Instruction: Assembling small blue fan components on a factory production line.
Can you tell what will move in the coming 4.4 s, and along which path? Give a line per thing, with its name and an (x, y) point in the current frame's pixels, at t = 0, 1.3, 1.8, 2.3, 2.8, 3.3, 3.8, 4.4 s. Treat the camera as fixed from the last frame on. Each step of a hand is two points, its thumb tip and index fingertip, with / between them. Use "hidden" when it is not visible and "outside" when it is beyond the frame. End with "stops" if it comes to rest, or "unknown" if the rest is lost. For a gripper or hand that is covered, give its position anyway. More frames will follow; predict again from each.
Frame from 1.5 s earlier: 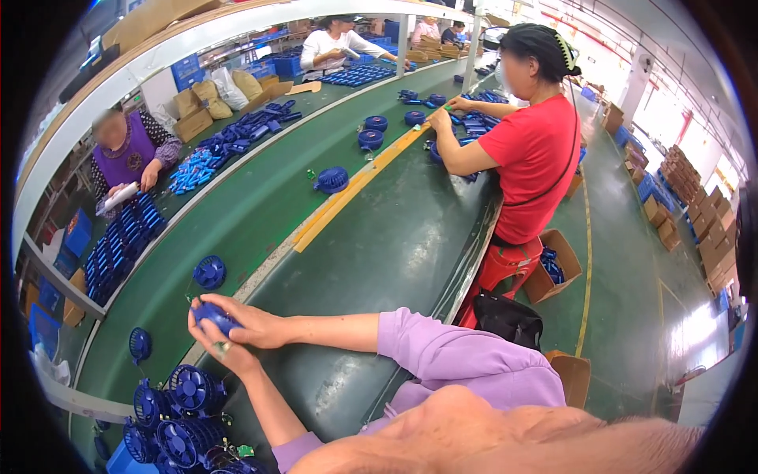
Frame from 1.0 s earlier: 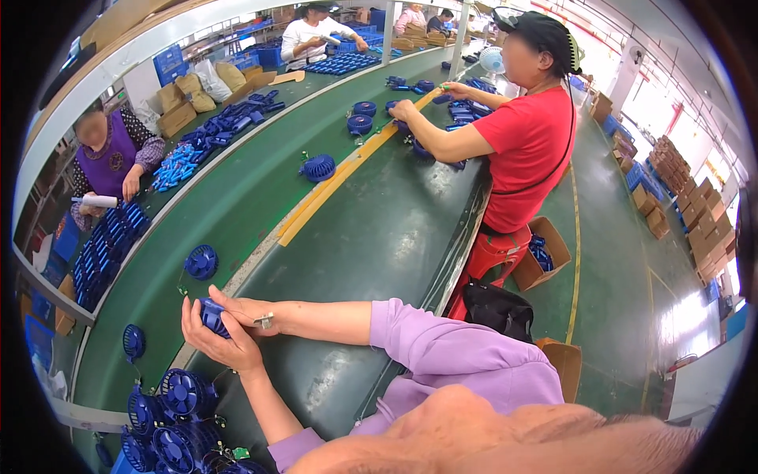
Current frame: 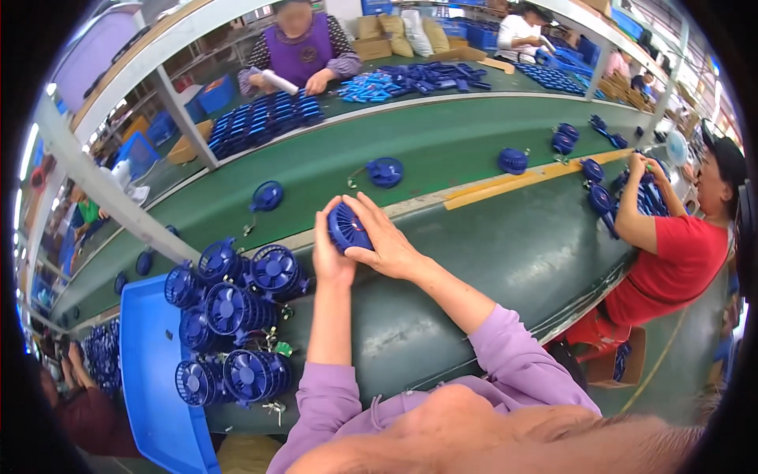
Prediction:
small blue fan head: (348, 229) (479, 145) stops
small blue fan head: (385, 172) (385, 172) (385, 172) (319, 161) (305, 185) (341, 220) (343, 217) (353, 217)
small blue fan head: (268, 196) (268, 196) (268, 196) (268, 196) (253, 215) (279, 277) (315, 290) (327, 295)
left hand: (319, 213)/(340, 197) (406, 254)/(408, 248) (407, 256)/(409, 249) (413, 251)/(413, 246) (419, 249)/(419, 239) (420, 247)/(420, 241) (420, 248)/(420, 241) (424, 294)/(425, 281)
right hand: (347, 255)/(352, 196) (513, 156)/(522, 145) (442, 160)/(447, 136) (330, 175)/(331, 147) (319, 198)/(320, 171) (361, 229)/(351, 195) (359, 222)/(353, 190) (362, 225)/(359, 193)

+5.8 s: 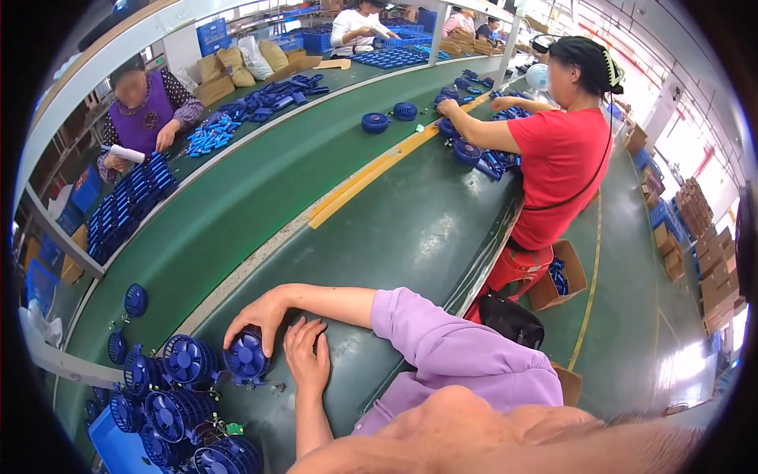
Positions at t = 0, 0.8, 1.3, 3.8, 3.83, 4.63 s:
left hand: (322, 337)/(323, 328) (327, 333)/(327, 327) (329, 332)/(329, 324) (332, 329)/(332, 323) stops
right hand: (270, 357)/(226, 348) (240, 299)/(233, 297) (243, 300)/(236, 298) (237, 283)/(229, 276) (235, 280)/(226, 272) (175, 265)/(168, 240)

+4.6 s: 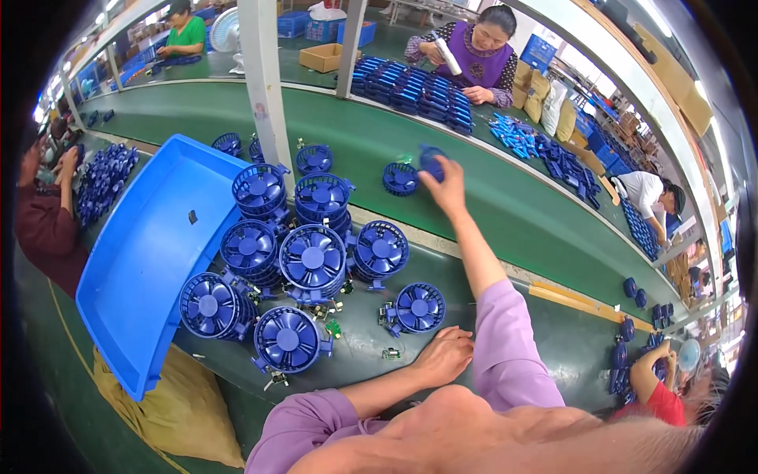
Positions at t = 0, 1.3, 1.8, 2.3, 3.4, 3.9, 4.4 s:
small blue fan head: (434, 164) (198, 228) (299, 170) (304, 188) (317, 171) (246, 178) (259, 173)
small blue fan head: (400, 179) (268, 187) (302, 184) (331, 182) (330, 172) (253, 190) hidden
small blue fan head: (314, 160) (314, 160) (314, 160) (314, 160) (314, 160) (314, 160) (412, 191)
left hand: (469, 357)/(471, 352) (474, 345)/(475, 340) (473, 349)/(470, 345) (478, 350)/(485, 333) (471, 349)/(480, 334) (475, 366)/(478, 337) (465, 359)/(470, 351)
right hand: (420, 176)/(436, 157) (268, 213)/(275, 175) (332, 174)/(343, 143) (328, 192)/(339, 155) (330, 191)/(339, 148) (272, 205)/(268, 162) (402, 208)/(414, 176)

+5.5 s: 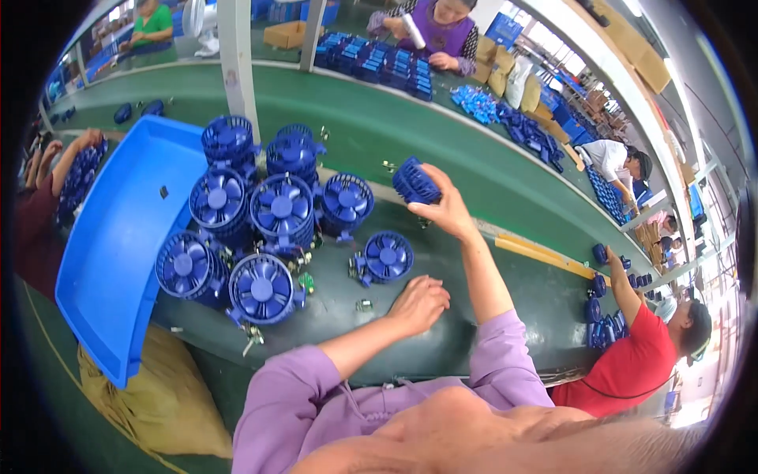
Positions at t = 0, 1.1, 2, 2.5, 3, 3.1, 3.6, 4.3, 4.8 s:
small blue fan head: (417, 181) (366, 256) (352, 273) stops
small blue fan head: (407, 186) (361, 268) hidden hidden hidden hidden hidden hidden hidden
small blue fan head: (295, 135) (295, 135) (295, 135) (353, 159) (355, 198) stops
right hand: (408, 208)/(420, 167) (383, 261)/(376, 236) (385, 195)/(380, 181) (361, 176)/(362, 169) (375, 221)/(372, 211) (379, 222)/(374, 209) (421, 210)/(419, 206) stops

